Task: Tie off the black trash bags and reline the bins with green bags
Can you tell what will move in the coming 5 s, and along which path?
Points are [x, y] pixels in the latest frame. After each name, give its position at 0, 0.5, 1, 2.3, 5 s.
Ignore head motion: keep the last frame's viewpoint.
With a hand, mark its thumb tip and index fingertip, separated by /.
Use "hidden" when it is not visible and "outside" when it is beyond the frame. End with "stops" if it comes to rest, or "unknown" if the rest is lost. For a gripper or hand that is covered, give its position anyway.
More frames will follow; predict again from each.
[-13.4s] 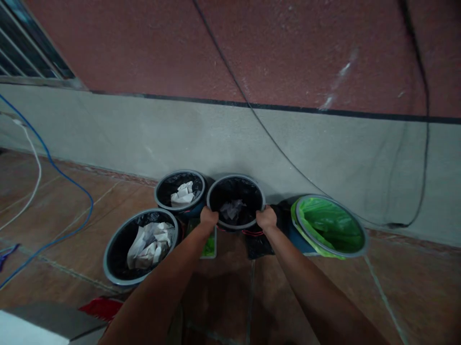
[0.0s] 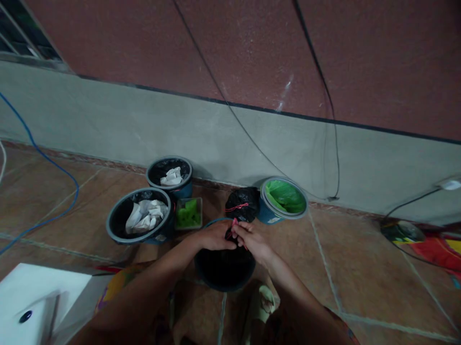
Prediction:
left hand: [234, 243]/[238, 236] [232, 242]/[233, 245] [247, 251]/[249, 238] [227, 218]/[227, 228] [232, 230]/[230, 234]
right hand: [231, 225]/[233, 233] [250, 213]/[251, 220] [240, 217]/[240, 221] [247, 242]/[253, 249] [242, 229]/[238, 231]

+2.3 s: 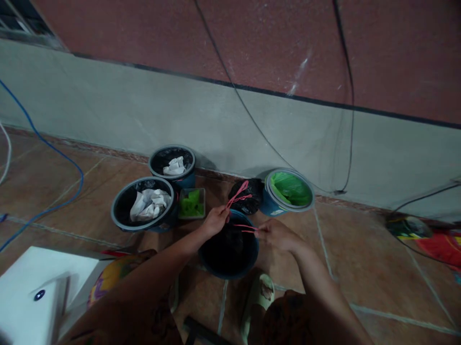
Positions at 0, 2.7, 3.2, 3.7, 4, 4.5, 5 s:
left hand: [230, 209]/[231, 218] [236, 221]/[234, 225] [220, 226]/[220, 230] [233, 214]/[231, 221] [234, 230]/[237, 226] [238, 226]/[241, 230] [234, 220]/[233, 223]
right hand: [251, 233]/[257, 241] [246, 220]/[241, 222] [261, 226]/[260, 226] [252, 224]/[251, 230] [242, 227]/[243, 233] [245, 217]/[238, 212] [238, 226]/[236, 231]

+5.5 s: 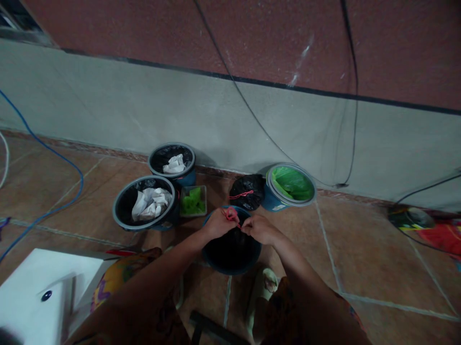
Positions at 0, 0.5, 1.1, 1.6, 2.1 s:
left hand: [236, 225]/[238, 226] [239, 226]/[242, 226] [237, 216]/[239, 214] [237, 215]/[238, 216] [242, 218]/[240, 221]
right hand: [243, 229]/[241, 233] [244, 220]/[238, 222] [238, 218]/[237, 222] [236, 215]/[237, 219] [244, 217]/[241, 222]

